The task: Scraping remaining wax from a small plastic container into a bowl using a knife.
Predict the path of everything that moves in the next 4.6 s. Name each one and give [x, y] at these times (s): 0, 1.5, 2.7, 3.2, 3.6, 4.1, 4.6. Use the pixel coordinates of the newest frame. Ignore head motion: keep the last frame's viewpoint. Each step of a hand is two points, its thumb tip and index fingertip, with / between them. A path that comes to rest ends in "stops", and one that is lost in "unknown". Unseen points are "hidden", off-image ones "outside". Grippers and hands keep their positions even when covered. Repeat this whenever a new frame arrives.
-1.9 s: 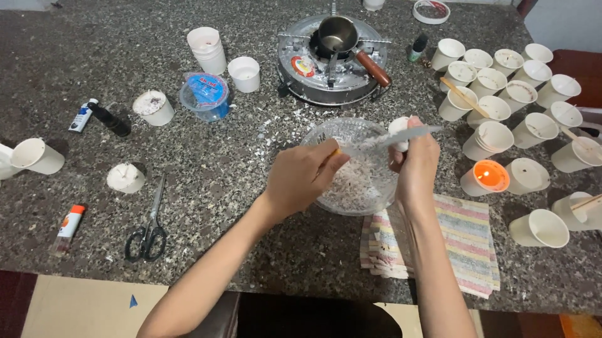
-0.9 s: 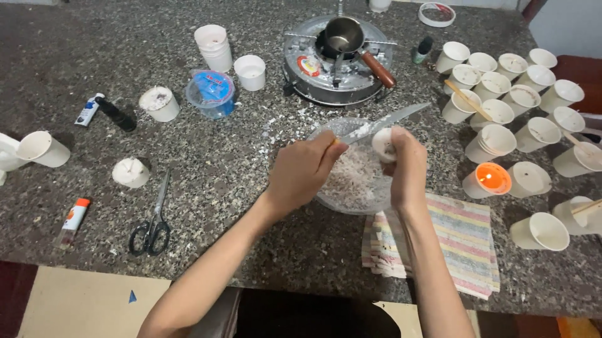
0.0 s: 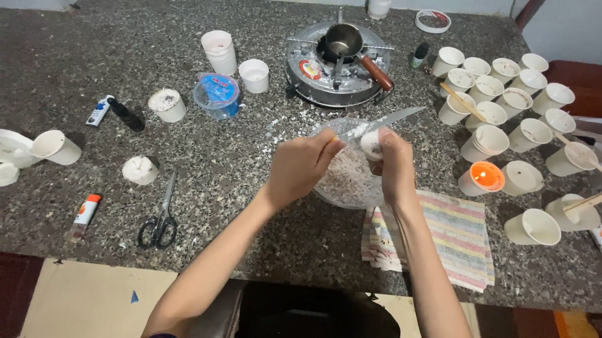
knife with orange-yellow handle: [357, 131] [369, 145] [372, 140] [376, 149] [367, 139] [374, 149] [367, 142]
small white wax piece: [373, 144] [398, 135] [383, 138] [393, 134] [374, 144] [392, 136] [368, 146]
left hand: [342, 144]/[325, 157] [350, 156]/[337, 170] [350, 149]/[337, 164] [354, 156]/[341, 171] [347, 149]/[336, 163] [356, 159]/[340, 171] [351, 153]/[337, 165]
right hand: [379, 136]/[370, 146] [405, 124]/[394, 147] [379, 139]/[386, 154] [403, 123]/[393, 150] [381, 137]/[370, 153] [399, 132]/[389, 150] [363, 154]/[370, 160]

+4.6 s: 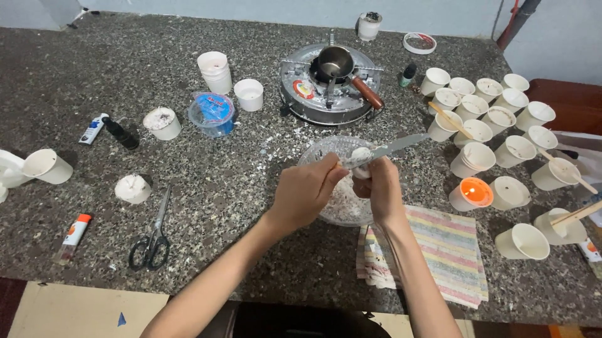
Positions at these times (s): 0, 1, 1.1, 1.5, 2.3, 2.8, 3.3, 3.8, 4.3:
small white wax piece: [362, 161] [375, 150] [376, 149] [377, 153] [356, 168] [368, 155] [356, 168] [364, 158] [357, 163]
left hand: [346, 169]/[332, 181] [342, 164]/[347, 155] [340, 162]/[345, 147] [343, 168]/[351, 154] [345, 162]/[350, 144] [351, 179]/[359, 144] [343, 167]/[349, 151] [350, 172]/[359, 149] [348, 170]/[350, 157]
right hand: [357, 170]/[365, 175] [365, 154]/[368, 158] [368, 151]/[368, 157] [385, 150]/[374, 163] [363, 154]/[361, 173] [373, 155]/[362, 163] [363, 162]/[356, 162] [359, 165]/[356, 156] [360, 167]/[354, 163]

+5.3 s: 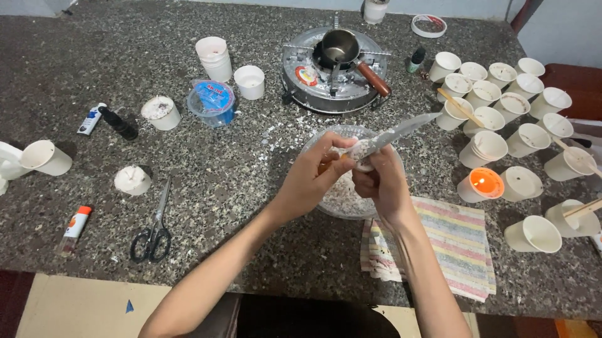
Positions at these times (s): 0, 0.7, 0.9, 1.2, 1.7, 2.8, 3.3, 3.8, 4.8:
knife with orange-yellow handle: [367, 148] [364, 141] [377, 161] [375, 158] [371, 158] [369, 146] [366, 146] [370, 155] [378, 163]
small white wax piece: [363, 154] [377, 144] [379, 142] [376, 145] [373, 149] [365, 160] [363, 162] [369, 156] [371, 150]
left hand: [353, 162]/[354, 149] [352, 152]/[363, 139] [360, 172]/[367, 141] [357, 172]/[365, 141] [359, 168]/[365, 146] [353, 160]/[357, 149] [350, 163]/[353, 147] [358, 167]/[360, 150] [359, 173]/[365, 143]
right hand: [364, 164]/[360, 150] [376, 143]/[369, 150] [383, 138]/[376, 155] [381, 152]/[379, 163] [375, 149]/[371, 161] [368, 154]/[374, 172] [366, 154]/[369, 173] [371, 150]/[374, 165] [379, 147]/[374, 169]

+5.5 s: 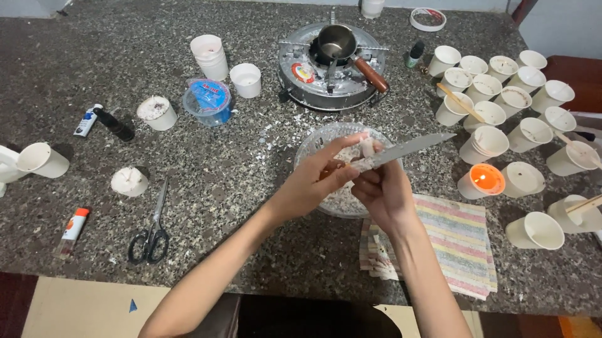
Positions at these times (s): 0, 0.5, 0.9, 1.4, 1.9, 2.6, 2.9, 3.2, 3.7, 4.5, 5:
knife with orange-yellow handle: [375, 160] [378, 157] [366, 148] [371, 159] [370, 157] [368, 156] [370, 159] [369, 156] [357, 144] [343, 150] [354, 141]
small white wax piece: [368, 147] [367, 147] [361, 158] [368, 148] [367, 147] [367, 151] [369, 152] [367, 158] [363, 156] [382, 143] [376, 142]
left hand: [362, 169]/[371, 136] [363, 169]/[369, 139] [351, 158]/[358, 138] [352, 165]/[364, 137] [351, 166]/[365, 136] [349, 164]/[361, 141] [348, 167]/[362, 142] [350, 166]/[357, 146] [342, 147]/[353, 138] [343, 154]/[342, 143] [342, 148]/[358, 131]
right hand: [376, 143]/[370, 165] [372, 145]/[367, 164] [365, 152]/[370, 172] [376, 150]/[378, 170] [376, 144]/[375, 167] [372, 150]/[371, 169] [374, 148]/[367, 165] [369, 156]/[371, 169] [366, 145]/[357, 177] [380, 144]/[377, 155] [378, 147]/[374, 141]

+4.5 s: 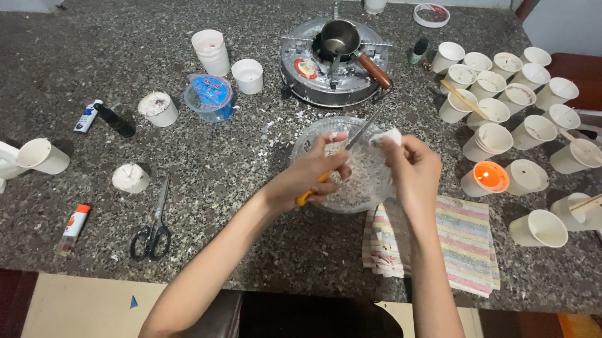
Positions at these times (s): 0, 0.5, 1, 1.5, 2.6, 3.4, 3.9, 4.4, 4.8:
knife with orange-yellow handle: [347, 147] [359, 138] [377, 164] [370, 152] [371, 150] [367, 142] [369, 147] [369, 144] [356, 133]
small white wax piece: [387, 140] [381, 139] [383, 144] [373, 160] [372, 132] [358, 135] [362, 132] [359, 136] [355, 149]
left hand: [347, 152]/[346, 140] [347, 145]/[363, 128] [365, 178]/[375, 135] [360, 167]/[370, 145] [359, 166]/[366, 136] [355, 161]/[348, 143] [359, 164]/[357, 141] [356, 161]/[353, 141] [351, 148]/[344, 147]
right hand: [385, 141]/[381, 153] [383, 144]/[379, 138] [396, 134]/[381, 146] [378, 152]/[362, 153] [369, 125]/[365, 139] [365, 137]/[357, 147] [366, 131]/[366, 148] [364, 134]/[368, 153] [357, 139]/[362, 158]

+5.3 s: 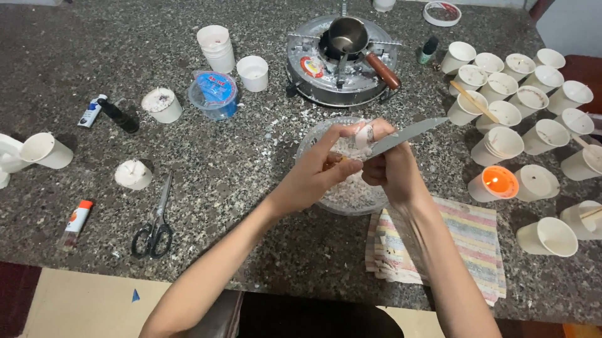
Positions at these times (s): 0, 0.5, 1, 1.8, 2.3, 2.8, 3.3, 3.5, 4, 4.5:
knife with orange-yellow handle: [375, 149] [366, 140] [376, 151] [373, 151] [368, 144] [356, 144] [348, 146] [348, 144] [359, 137] [367, 145]
small white wax piece: [364, 136] [358, 140] [364, 135] [362, 133] [353, 143] [377, 134] [376, 133] [380, 133] [378, 128] [370, 128]
left hand: [360, 166]/[362, 139] [361, 155]/[362, 135] [360, 169]/[360, 135] [360, 165]/[366, 130] [357, 156]/[358, 142] [356, 155]/[349, 129] [352, 150]/[348, 138] [351, 150]/[347, 142] [352, 148]/[364, 126] [358, 158]/[364, 121]
right hand: [366, 130]/[362, 147] [361, 147]/[360, 156] [367, 136]/[362, 149] [371, 131]/[359, 153] [361, 138]/[356, 151] [377, 131]/[374, 142] [371, 124]/[376, 135] [382, 125]/[387, 134] [387, 126]/[373, 132] [382, 133]/[363, 146]

